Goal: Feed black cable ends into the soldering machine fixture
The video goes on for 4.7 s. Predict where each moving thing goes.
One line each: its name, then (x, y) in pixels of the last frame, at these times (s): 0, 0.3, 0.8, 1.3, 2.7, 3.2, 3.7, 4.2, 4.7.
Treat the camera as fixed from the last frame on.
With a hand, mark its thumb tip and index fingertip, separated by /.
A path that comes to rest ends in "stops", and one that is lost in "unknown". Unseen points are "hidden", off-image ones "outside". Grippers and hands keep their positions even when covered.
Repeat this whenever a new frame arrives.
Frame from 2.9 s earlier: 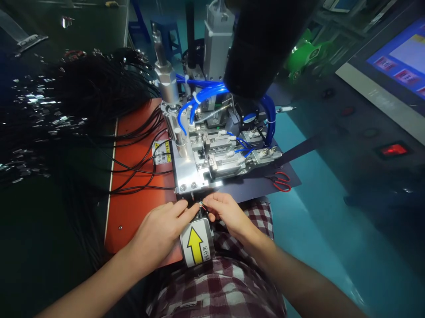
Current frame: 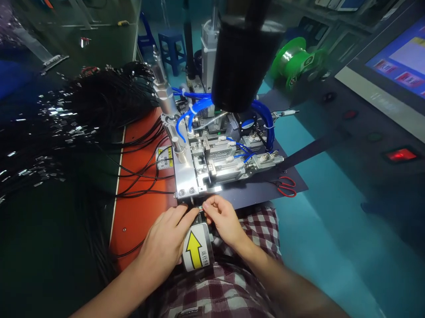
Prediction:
black cable with stripped end: (199, 210) (185, 210) (185, 211) (199, 210) (150, 205) stops
black cable with stripped end: hidden hidden hidden hidden hidden hidden (169, 243) (196, 236) (198, 234)
left hand: (186, 225)/(197, 211) (178, 218)/(187, 212) (172, 219)/(180, 216) (183, 224)/(198, 211) (166, 246)/(166, 218) (141, 288)/(138, 298) (157, 245)/(173, 243) (191, 247)/(198, 233) (203, 238)/(202, 249)
right hand: (202, 203)/(206, 211) (202, 203)/(206, 212) (202, 203)/(206, 212) (202, 203)/(206, 212) (225, 200)/(221, 209) (234, 205)/(232, 215) (210, 235)/(209, 230) (205, 237)/(206, 235) (216, 232)/(217, 238)

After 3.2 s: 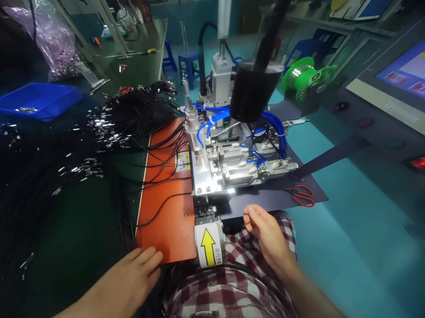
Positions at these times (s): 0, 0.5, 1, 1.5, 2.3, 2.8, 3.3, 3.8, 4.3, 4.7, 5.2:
black cable with stripped end: hidden (189, 231) (212, 228) (214, 225) (214, 221) (213, 219) (211, 222) stops
left hand: (162, 272)/(158, 281) (179, 232)/(192, 231) (208, 237)/(214, 226) (218, 229)/(217, 239) (217, 222)/(219, 225) (216, 217)/(215, 221) (214, 217)/(209, 225) (215, 220)/(211, 228) (215, 220)/(214, 226) (213, 218)/(210, 226) (212, 218)/(209, 225)
right hand: (248, 206)/(245, 216) (225, 230)/(223, 226) (221, 229)/(221, 228) (231, 225)/(231, 231) (221, 222)/(222, 230) (216, 223)/(217, 231) (215, 227)/(215, 234) (218, 216)/(217, 223) (214, 228)/(216, 235) (217, 220)/(218, 227) (215, 219)/(218, 226)

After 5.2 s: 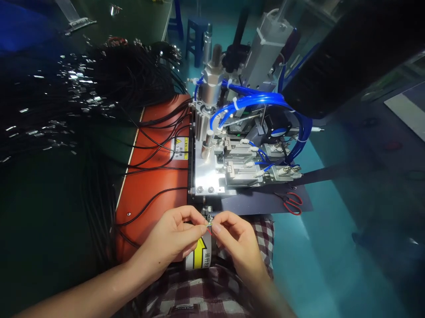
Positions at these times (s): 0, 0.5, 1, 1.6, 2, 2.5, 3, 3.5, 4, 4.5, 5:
right hand: (212, 224)/(214, 231) (217, 222)/(216, 231) (214, 229)/(213, 228) (207, 232)/(207, 242) (217, 224)/(214, 228) (212, 226)/(213, 231) (213, 226)/(214, 233) (217, 231)/(217, 230) (218, 236)/(215, 232) (212, 228)/(215, 236) (213, 231)/(214, 241)

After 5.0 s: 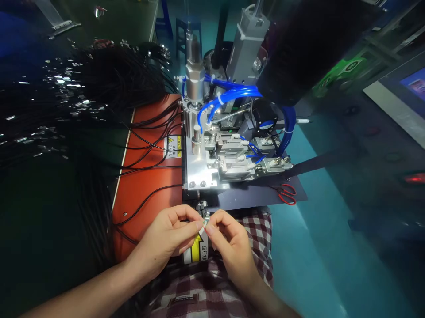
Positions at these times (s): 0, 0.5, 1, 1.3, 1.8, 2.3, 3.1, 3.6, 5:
black cable with stripped end: (203, 223) (202, 227) (203, 224) (203, 227) (206, 234) (204, 230) (204, 224) (206, 220) (203, 205)
left hand: (208, 220)/(201, 229) (208, 223)/(200, 229) (208, 223)/(199, 230) (206, 224)/(201, 230) (209, 235)/(203, 237) (208, 230)/(201, 235) (206, 223)/(201, 229) (205, 220)/(206, 219) (189, 212)/(203, 204)
right hand: (207, 224)/(209, 234) (210, 224)/(210, 229) (206, 224)/(210, 230) (208, 227)/(211, 232) (207, 229)/(211, 234) (209, 226)/(212, 232) (210, 223)/(209, 231) (213, 217)/(213, 226) (212, 201)/(212, 208)

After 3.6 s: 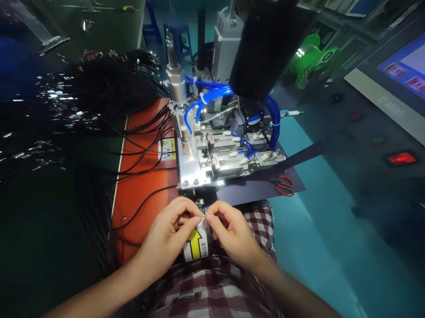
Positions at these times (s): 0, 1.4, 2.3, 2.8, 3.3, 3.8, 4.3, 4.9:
black cable with stripped end: (202, 217) (199, 203) stops
left hand: (200, 217)/(201, 216) (185, 212)/(199, 202) (189, 209)/(198, 202) (186, 210)/(197, 203) (186, 210)/(197, 204) (188, 211)/(196, 207) (189, 211)/(197, 204) (185, 208)/(199, 202)
right hand: (208, 213)/(209, 223) (208, 199)/(208, 206) (207, 200)/(208, 206) (209, 199)/(209, 204) (206, 199)/(206, 204) (202, 197)/(203, 202) (205, 196)/(207, 202) (209, 201)/(208, 211)

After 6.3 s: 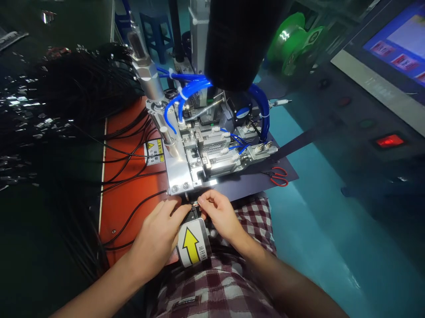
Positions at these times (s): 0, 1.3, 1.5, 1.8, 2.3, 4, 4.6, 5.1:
black cable with stripped end: (193, 207) (190, 206) (190, 205) (191, 204) (168, 216) (139, 201) stops
black cable with stripped end: hidden hidden hidden hidden hidden (111, 262) (179, 272) (196, 254)
left hand: (176, 217)/(191, 209) (181, 226)/(190, 207) (176, 223)/(189, 209) (182, 222)/(193, 208) (162, 251)/(161, 221) (74, 270)/(101, 254) unknown
right hand: (199, 198)/(202, 205) (198, 198)/(201, 206) (198, 198)/(201, 206) (198, 199)/(201, 206) (197, 201)/(200, 208) (232, 201)/(231, 212) (196, 263)/(195, 261) (204, 248)/(202, 243)

